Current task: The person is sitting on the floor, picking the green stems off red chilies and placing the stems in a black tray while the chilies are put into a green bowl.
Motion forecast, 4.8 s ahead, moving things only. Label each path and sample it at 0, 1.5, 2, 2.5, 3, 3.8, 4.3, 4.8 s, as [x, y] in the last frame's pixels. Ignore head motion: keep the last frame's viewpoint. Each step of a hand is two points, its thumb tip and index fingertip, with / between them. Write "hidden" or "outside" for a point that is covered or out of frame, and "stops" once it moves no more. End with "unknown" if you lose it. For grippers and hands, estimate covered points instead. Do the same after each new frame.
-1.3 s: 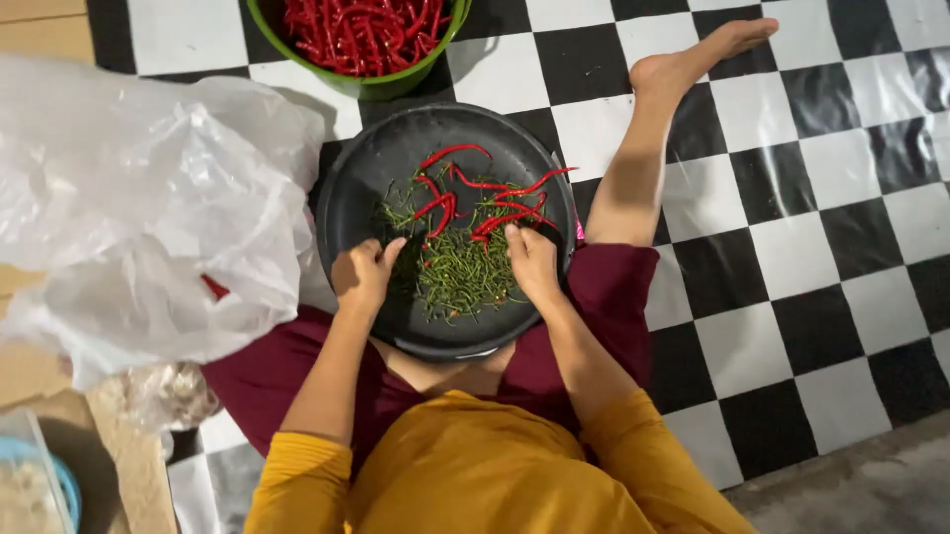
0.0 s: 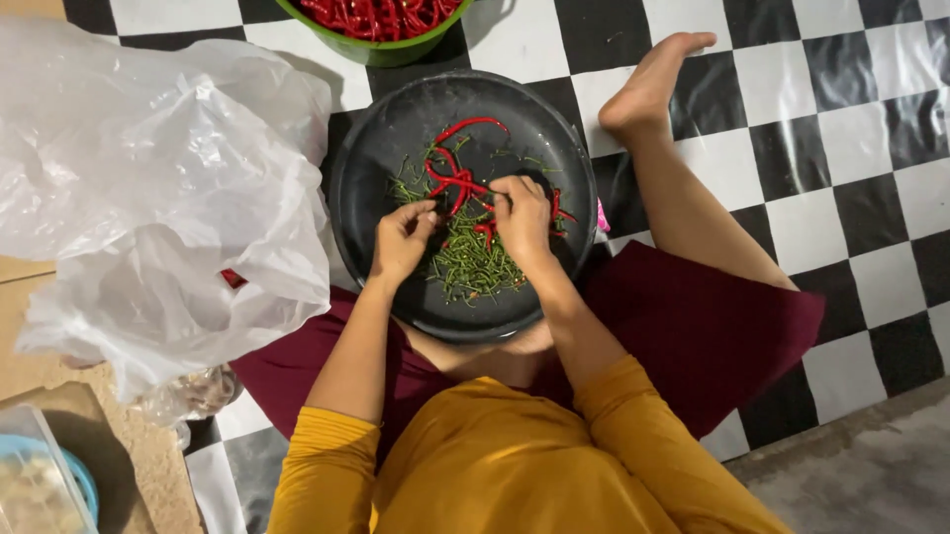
bunch of red chilies: hidden [392, 203] [373, 227] [410, 230] [424, 236] [410, 223] [401, 216] [409, 217]
left hand: [430, 218]/[434, 206] [396, 202]/[396, 199] [395, 202]/[406, 223] [439, 221]/[440, 214] [447, 233]/[453, 225] [416, 199]/[434, 215] [397, 190]/[413, 204] [440, 215]/[438, 216]
right hand: [497, 198]/[492, 190] [498, 202]/[499, 186] [496, 215]/[500, 207] [440, 249]/[441, 240] [462, 217]/[464, 218] [529, 176]/[525, 202] [504, 226]/[505, 218] [459, 231]/[454, 219]

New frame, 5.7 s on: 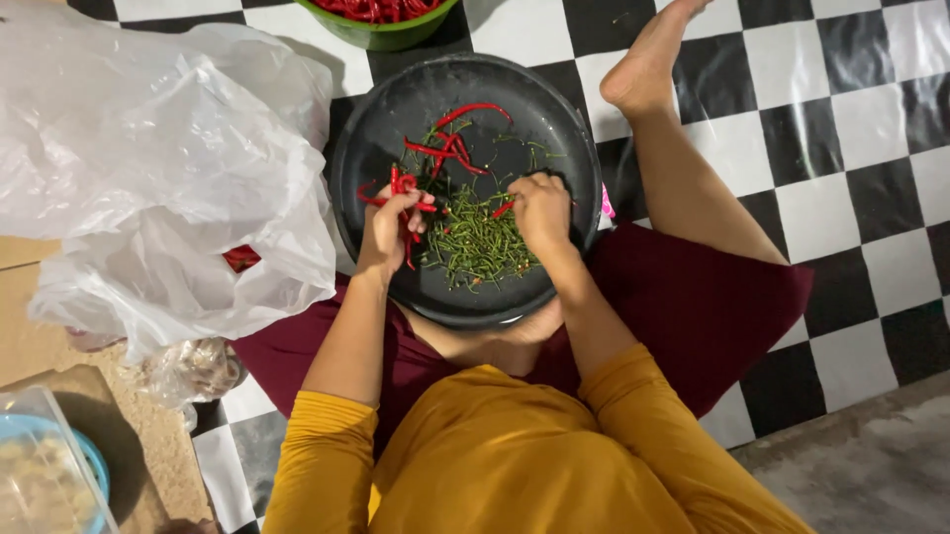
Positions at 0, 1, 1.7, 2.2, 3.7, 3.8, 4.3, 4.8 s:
bunch of red chilies: [401, 197] [419, 200] [425, 206] [403, 195] [419, 209] [423, 210] [424, 211] [411, 203]
left hand: [414, 192]/[416, 189] [445, 203]/[444, 199] [457, 217]/[451, 207] [420, 194]/[424, 193] [456, 220]/[444, 225] [456, 229]/[445, 228] [458, 231]/[446, 230] [433, 200]/[438, 198]
right hand: [517, 200]/[510, 191] [475, 198]/[475, 188] [484, 191]/[486, 197] [531, 192]/[546, 164] [466, 210]/[466, 201] [475, 202]/[477, 197] [487, 187]/[486, 196] [520, 202]/[522, 184]

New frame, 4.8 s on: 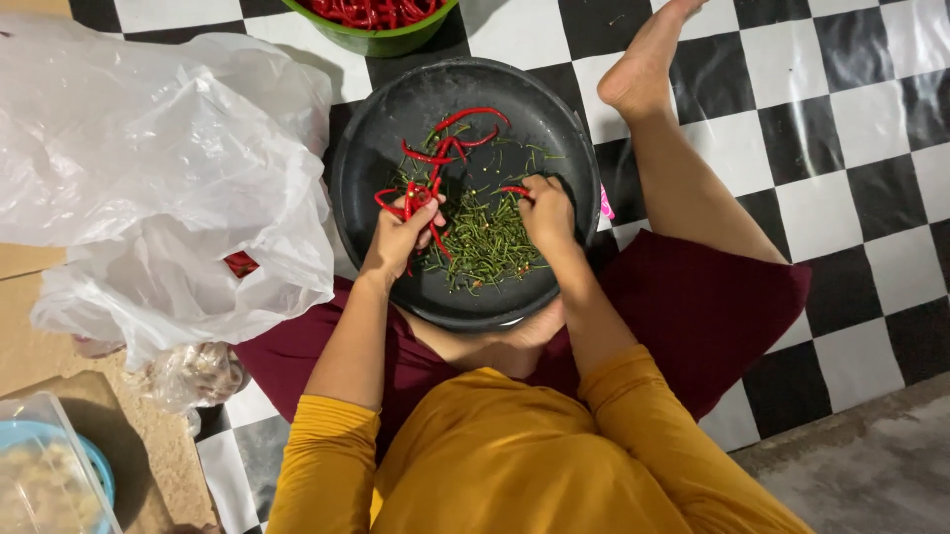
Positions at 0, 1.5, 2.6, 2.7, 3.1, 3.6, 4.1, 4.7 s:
bunch of red chilies: [413, 205] [422, 209] [393, 199] [392, 198] [391, 201] [410, 207] [419, 211] [403, 203]
left hand: [434, 201]/[440, 199] [446, 215]/[450, 219] [413, 188]/[421, 191] [423, 196]/[423, 192] [413, 192]/[424, 197] [434, 208]/[436, 203] [446, 225]/[443, 213] [428, 204]/[427, 204]
right hand: [521, 203]/[524, 186] [466, 210]/[464, 204] [456, 164]/[459, 144] [450, 162]/[457, 142] [481, 179]/[487, 171] [449, 235]/[443, 232] [481, 196]/[482, 200] [494, 184]/[502, 169]

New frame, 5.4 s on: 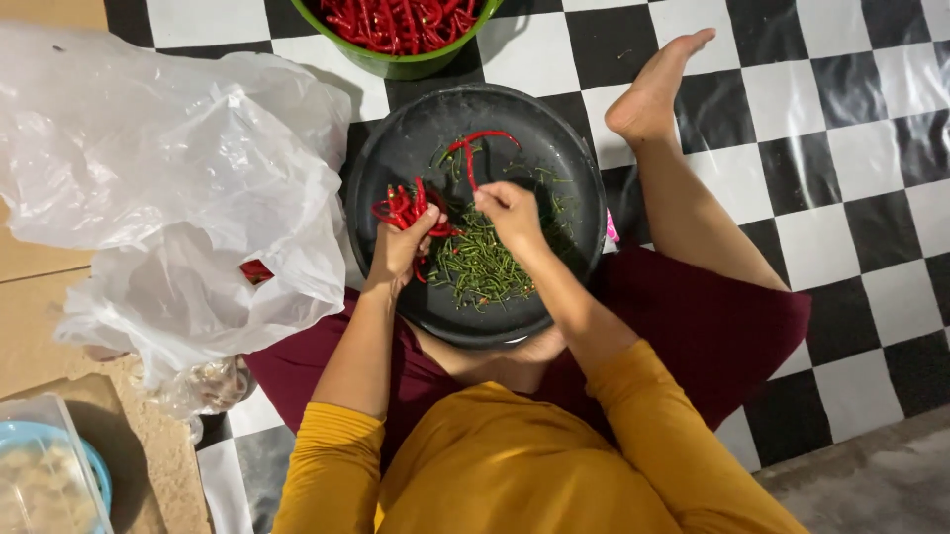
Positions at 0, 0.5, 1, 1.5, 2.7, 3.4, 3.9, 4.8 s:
bunch of red chilies: [407, 209] [426, 214] [432, 210] [385, 2] hidden hidden hidden hidden
long curved red chili: [485, 133] [485, 133] [485, 133] [485, 133] [498, 115] [491, 124] [473, 73] hidden
thin red chili: [471, 168] [454, 214] [467, 212] hidden hidden hidden hidden hidden
left hand: [435, 209]/[434, 211] [449, 226]/[440, 221] [462, 228]/[451, 217] [396, 23]/outside [473, 110]/[473, 116] [497, 136]/[495, 142] [477, 89]/[473, 93] outside
right hand: [475, 197]/[476, 193] [461, 225]/[465, 213] [492, 194]/[489, 204] [495, 236]/[492, 239] [522, 197]/[519, 191] [527, 173]/[522, 171] [528, 203]/[531, 191] [514, 226]/[534, 201]

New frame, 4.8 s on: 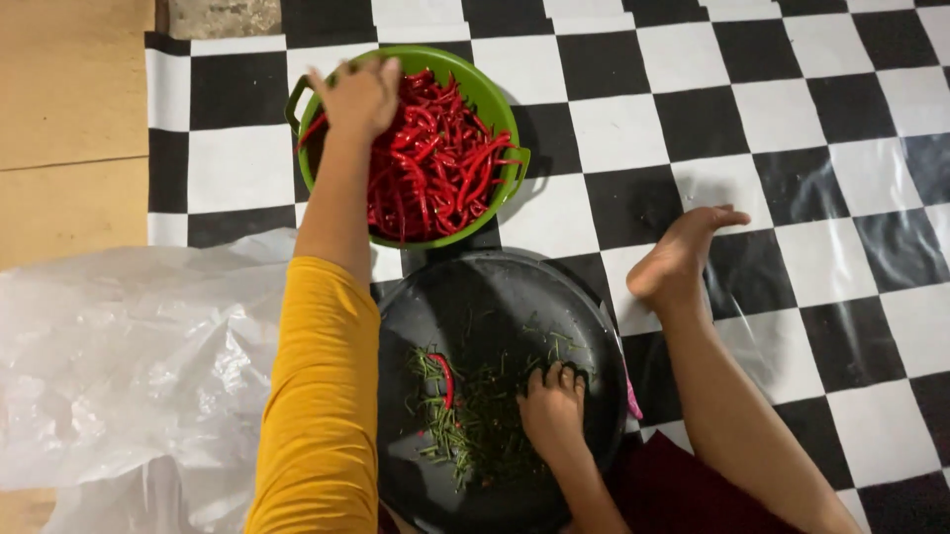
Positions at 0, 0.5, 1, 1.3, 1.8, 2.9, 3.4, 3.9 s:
white plastic bag: [141, 378] [141, 378] [141, 378] [141, 378] [141, 378] [141, 378] [141, 378] [246, 405]
short curved red chili: [447, 377] [447, 377] [425, 371] [435, 369] [444, 380] hidden hidden hidden
pile of red chilies with stems: [235, 476] [235, 476] [235, 476] [235, 476] [235, 476] [235, 476] [235, 476] [257, 478]
left hand: [395, 58]/[377, 58] [420, 291]/[417, 265] [437, 401]/[427, 394] [445, 399]/[429, 394] [448, 402]/[452, 393] [413, 252]/[394, 230] outside outside/[377, 526]
right hand: [521, 399]/[542, 373] [462, 450]/[462, 397] [493, 440]/[492, 406] [543, 440]/[541, 433] [482, 428]/[475, 420] [487, 441]/[487, 441] [486, 447]/[474, 448] outside/[337, 523]

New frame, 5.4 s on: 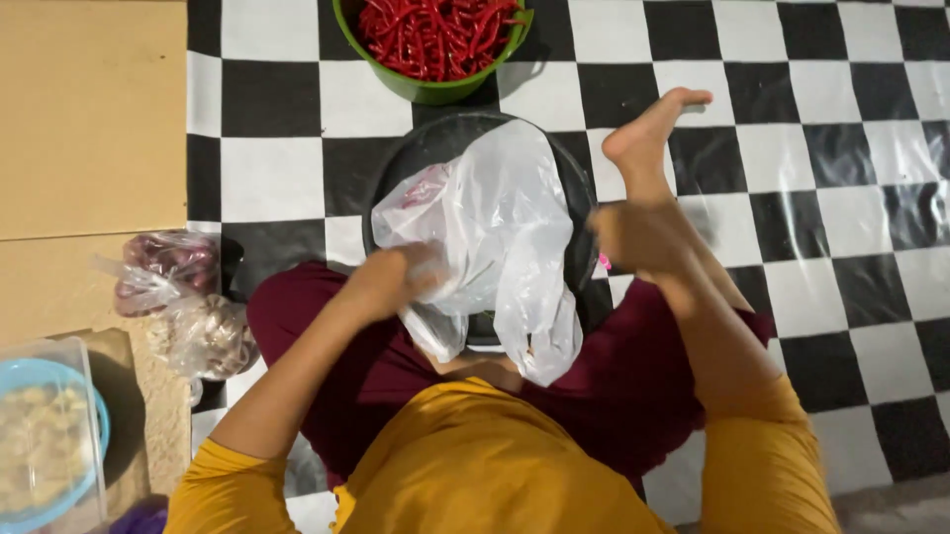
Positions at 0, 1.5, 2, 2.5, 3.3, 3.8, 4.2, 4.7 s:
white plastic bag: [482, 245] [587, 117] [541, 120] [500, 149] [324, 117] [249, 139] [257, 119] [251, 75]
left hand: [433, 279]/[434, 257] outside unknown
right hand: [616, 252]/[602, 232] [949, 37]/outside outside outside [443, 237]/[447, 182] [471, 257]/[466, 224] [486, 258]/[487, 234] [481, 125]/[497, 110]

